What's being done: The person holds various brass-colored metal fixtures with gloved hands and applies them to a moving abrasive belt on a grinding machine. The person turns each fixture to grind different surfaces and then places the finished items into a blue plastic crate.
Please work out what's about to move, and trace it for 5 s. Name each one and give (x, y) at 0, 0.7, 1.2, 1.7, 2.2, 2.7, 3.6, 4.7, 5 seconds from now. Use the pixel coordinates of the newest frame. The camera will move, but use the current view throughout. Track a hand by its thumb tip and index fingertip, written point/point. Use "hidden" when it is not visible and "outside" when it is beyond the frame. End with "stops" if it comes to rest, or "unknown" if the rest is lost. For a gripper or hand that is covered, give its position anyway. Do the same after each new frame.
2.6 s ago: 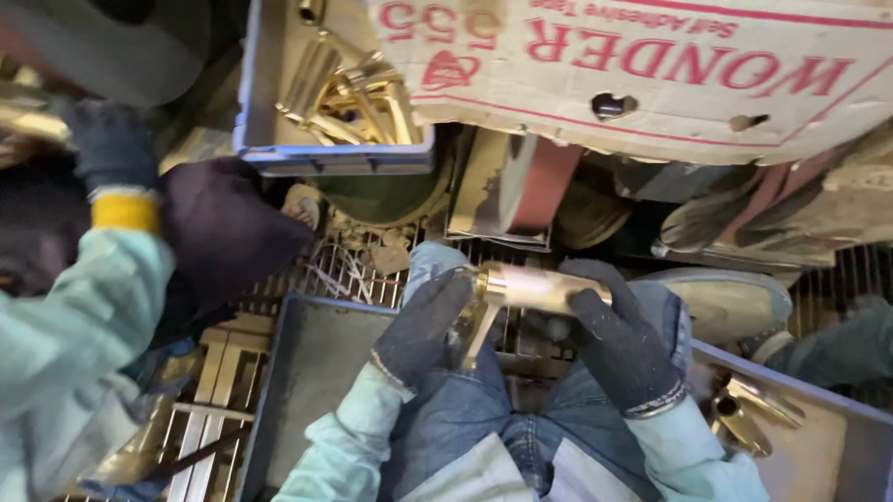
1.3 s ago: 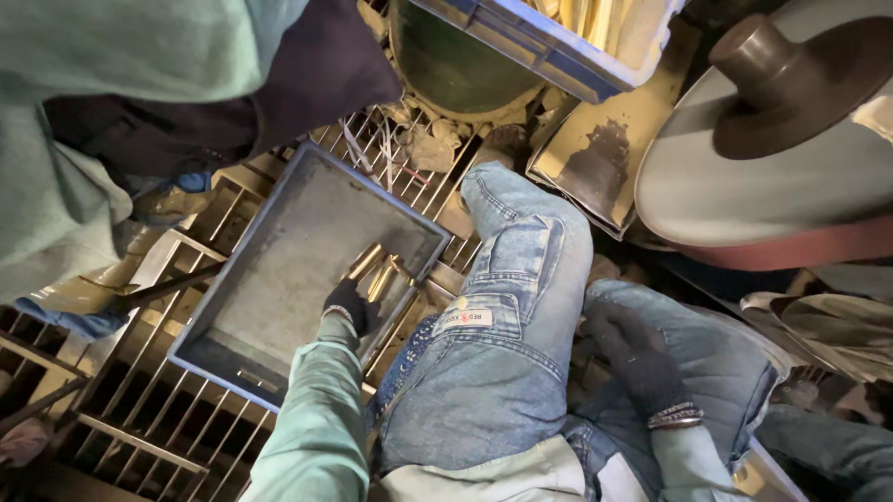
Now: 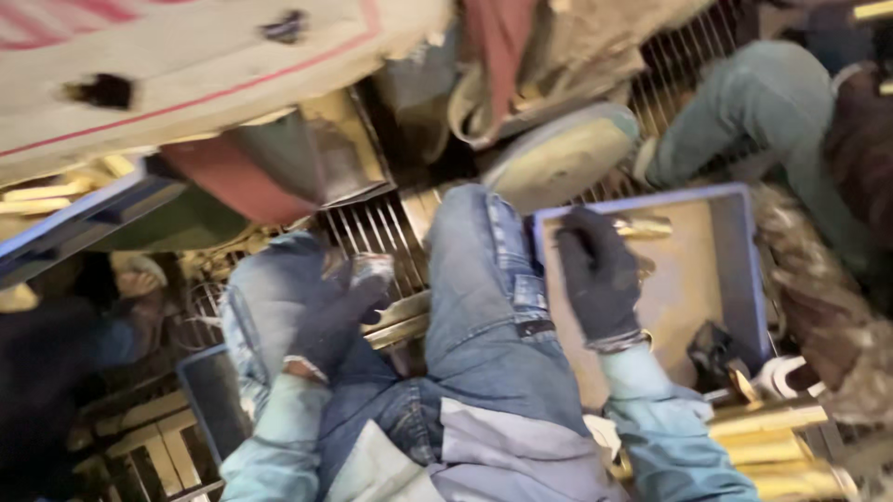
brass faucet body: hidden (626, 248) (442, 252) (294, 327) (316, 264) (314, 237) (317, 253) (316, 233) (327, 239)
small worn cloth pad: (371, 269) (374, 259) (364, 241) (234, 294) (250, 266) (262, 254) hidden hidden hidden
left hand: (379, 277)/(383, 272) (383, 267)/(390, 260) (394, 289)/(377, 234) (248, 316)/(261, 288) (263, 272)/(285, 264) (279, 243)/(291, 242) (266, 246)/(300, 253) (264, 233)/(304, 242) (270, 236)/(317, 252)
right hand: (570, 244)/(574, 226) (627, 275)/(623, 287) (471, 288)/(468, 252) (375, 338)/(349, 355) (367, 265)/(342, 214) (355, 244)/(353, 214) (367, 232)/(368, 240) (362, 230)/(371, 234) (361, 212)/(369, 230)

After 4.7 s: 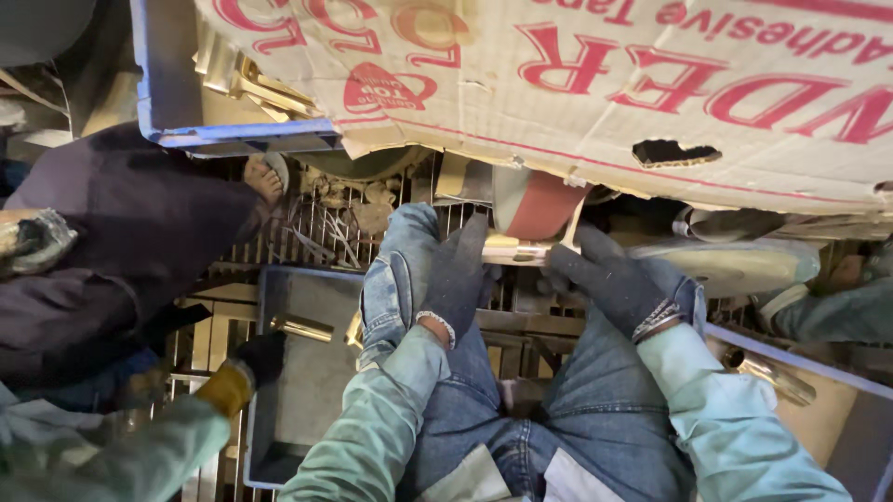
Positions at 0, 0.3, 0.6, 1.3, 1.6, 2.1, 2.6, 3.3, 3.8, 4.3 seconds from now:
brass faucet body: (527, 250) (532, 256) (542, 258) (549, 252) (540, 254) (551, 266) (560, 244) (571, 246) (559, 254) (553, 249)
left hand: (478, 221)/(502, 246) (478, 225)/(505, 260) (466, 225)/(499, 266) (490, 236)/(513, 255) (492, 244)/(513, 258) (487, 237)/(515, 260) (495, 232)/(518, 252) (491, 229)/(518, 256) (495, 230)/(523, 256) (508, 237)/(530, 250)
right hand: (555, 261)/(551, 264) (560, 242)/(550, 258) (567, 274)/(568, 255) (567, 265)/(568, 244) (565, 253)/(559, 251) (574, 290)/(585, 253) (578, 264)/(585, 243) (587, 265)/(587, 233) (571, 275)/(578, 233) (584, 238)/(569, 254)

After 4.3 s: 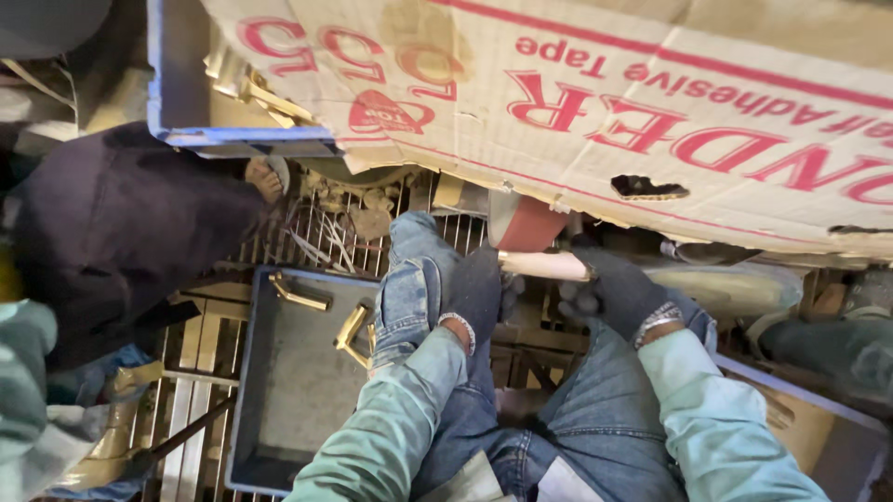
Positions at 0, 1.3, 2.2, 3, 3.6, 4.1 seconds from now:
brass faucet body: (543, 265) (530, 369) (481, 268) (484, 265) (489, 276) (492, 282)
left hand: (500, 249)/(520, 265) (484, 297)/(510, 322) (481, 252)/(482, 236) (491, 253)/(510, 240) (498, 247)/(515, 238) (503, 246)/(521, 237)
right hand: (574, 256)/(558, 271) (503, 431)/(509, 357) (474, 262)/(457, 257) (473, 258)/(455, 258) (470, 280)/(454, 280) (472, 291)/(457, 293)

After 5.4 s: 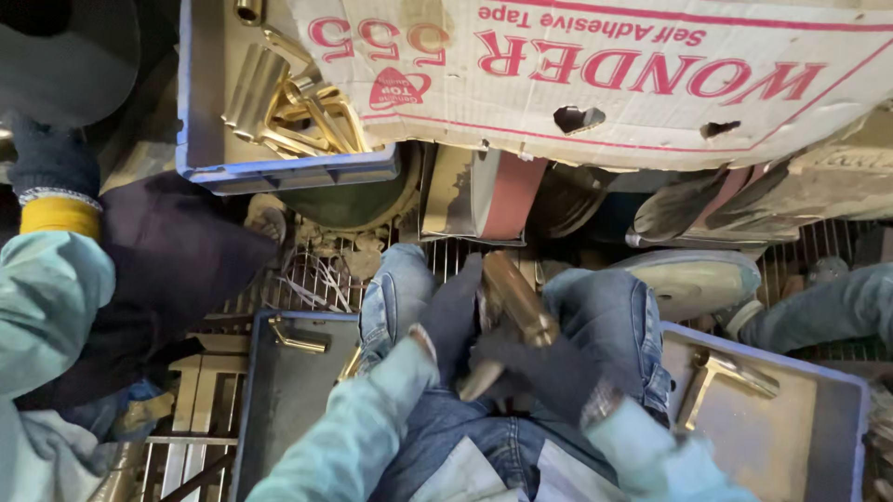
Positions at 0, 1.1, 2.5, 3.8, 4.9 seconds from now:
brass faucet body: (516, 304) (505, 285) (501, 277) (503, 272) (500, 269)
left hand: (475, 253)/(505, 278) (475, 250)/(487, 260) (491, 253)/(504, 255) (477, 256)/(496, 258) (463, 245)/(499, 241)
right hand: (487, 350)/(483, 337) (488, 300)/(483, 301) (491, 314)/(492, 313) (495, 290)/(521, 295) (496, 269)/(507, 265)

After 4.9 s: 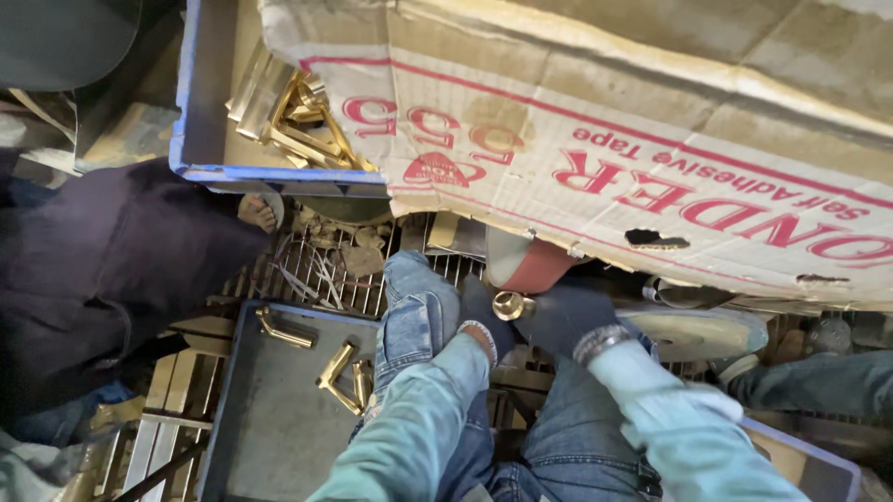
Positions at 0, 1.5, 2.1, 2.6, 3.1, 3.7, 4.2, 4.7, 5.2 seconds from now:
brass faucet body: (511, 304) (566, 397) (546, 312) (541, 315) (544, 309) (497, 310) (475, 300) (479, 298) (563, 356)
small worn cloth pad: hidden hidden (490, 308) hidden hidden (435, 295) (420, 287) (452, 326) (497, 380)
left hand: (473, 268)/(510, 269) (509, 366)/(529, 371) (513, 329)/(519, 314) (514, 321)/(520, 313) (513, 310)/(510, 315) (460, 326)/(456, 290) (434, 287)/(438, 285) (443, 279)/(444, 292) (529, 437)/(515, 357)
right hand: (510, 312)/(521, 306) (570, 412)/(595, 365) (565, 332)/(580, 297) (559, 338)/(561, 305) (562, 321)/(544, 313) (528, 326)/(503, 312) (507, 304)/(493, 298) (504, 321)/(495, 309) (588, 386)/(560, 345)

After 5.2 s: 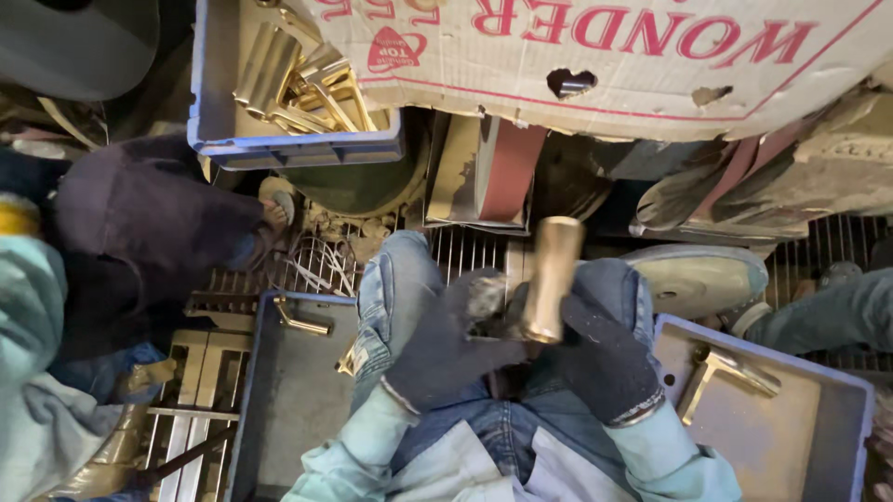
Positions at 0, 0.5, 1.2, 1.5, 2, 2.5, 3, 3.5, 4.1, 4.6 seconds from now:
brass faucet body: (551, 282) (545, 250) (530, 254) (513, 269) (254, 356) (341, 382) (342, 380) (357, 376) hidden hidden
brass faucet body: (731, 371) (731, 371) (731, 371) (731, 371) (731, 371) (731, 371) (731, 371) (731, 371) (731, 371) (756, 400)
small worn cloth pad: (484, 296) hidden hidden hidden hidden hidden hidden hidden (567, 324) (570, 316)
left hand: (516, 340)/(500, 276) (494, 253)/(511, 238) (495, 266)/(506, 246) (492, 301)/(495, 286) (272, 355)/(274, 353) (331, 378)/(342, 397) (382, 369)/(384, 370) (336, 345)/(332, 332) (577, 327)/(564, 327) (575, 323)/(563, 323)
right hand: (572, 299)/(548, 273) (575, 251)/(567, 237) (543, 281)/(549, 246) (566, 270)/(549, 262) (504, 320)/(490, 310) (494, 321)/(470, 308) (469, 308)/(468, 296) (475, 325)/(472, 313) (783, 392)/(797, 385) (723, 410)/(729, 419)

